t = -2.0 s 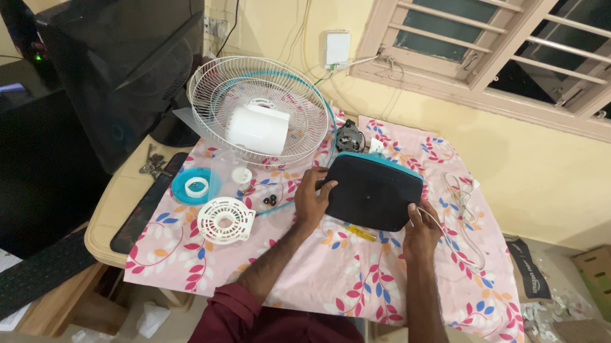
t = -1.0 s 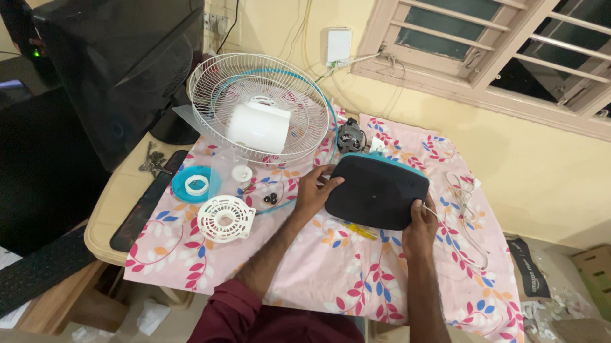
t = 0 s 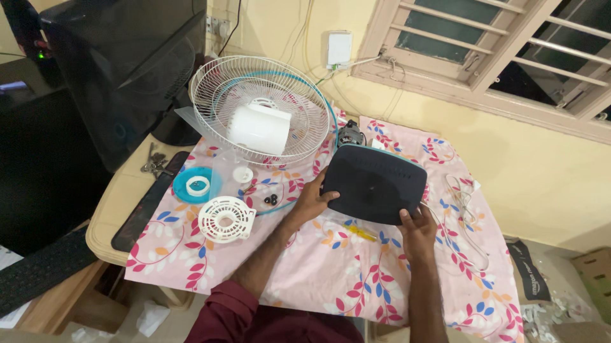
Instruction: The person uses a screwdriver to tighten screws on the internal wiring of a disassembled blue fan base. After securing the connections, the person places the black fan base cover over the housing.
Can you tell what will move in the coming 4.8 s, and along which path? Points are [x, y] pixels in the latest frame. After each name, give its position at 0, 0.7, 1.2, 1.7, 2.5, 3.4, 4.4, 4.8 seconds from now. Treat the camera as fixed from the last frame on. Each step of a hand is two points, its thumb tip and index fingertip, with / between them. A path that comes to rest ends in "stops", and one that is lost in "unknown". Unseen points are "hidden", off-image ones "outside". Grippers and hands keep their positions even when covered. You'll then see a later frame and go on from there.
left hand: [338, 194]/[331, 164] [334, 189]/[326, 162] [333, 183]/[327, 168] [341, 191]/[332, 168] [349, 192]/[334, 175] [341, 186]/[327, 171] [339, 193]/[331, 180] [339, 192]/[323, 175]
right hand: [403, 210]/[409, 196] [396, 214]/[402, 198] [407, 207]/[408, 197] [408, 205]/[403, 201] [411, 203]/[408, 201] [399, 201]/[407, 196] [305, 189]/[304, 179] [343, 203]/[341, 194]

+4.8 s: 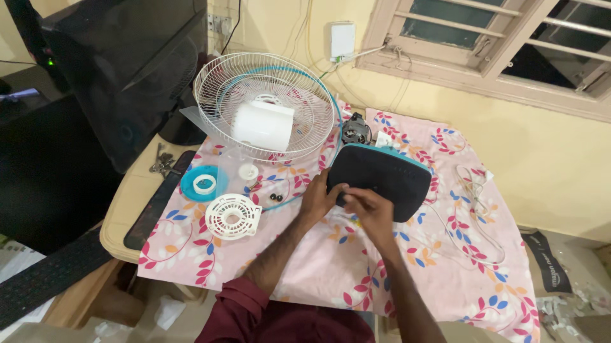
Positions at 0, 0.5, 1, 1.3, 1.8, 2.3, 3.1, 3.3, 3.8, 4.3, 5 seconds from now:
left hand: [344, 187]/[328, 170] [350, 188]/[329, 164] [343, 190]/[337, 179] [340, 180]/[324, 162] [356, 195]/[357, 186] [355, 192]/[354, 191] [356, 198]/[356, 197] stops
right hand: [348, 198]/[345, 189] [286, 192]/[281, 189] [311, 179]/[309, 173] [370, 197]/[366, 193] [366, 195]/[361, 191] [372, 198]/[375, 191] [363, 203]/[363, 198] [363, 203]/[362, 197] [363, 203]/[366, 191] [366, 202]/[365, 194] [387, 200]/[390, 190]

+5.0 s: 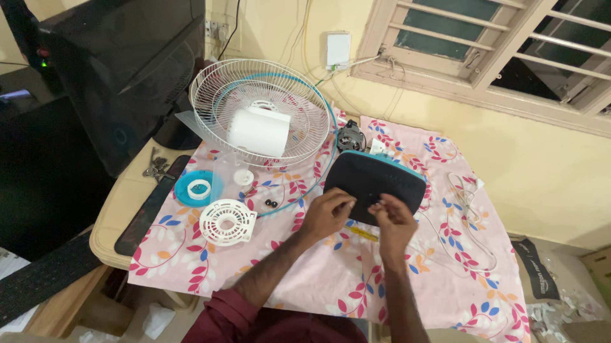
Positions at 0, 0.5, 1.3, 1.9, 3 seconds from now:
left hand: [351, 204]/[353, 201] [343, 192]/[328, 164] stops
right hand: [380, 207]/[383, 197] [421, 191]/[447, 187] [418, 188]/[442, 180] [420, 188]/[430, 184] [423, 187]/[423, 176]

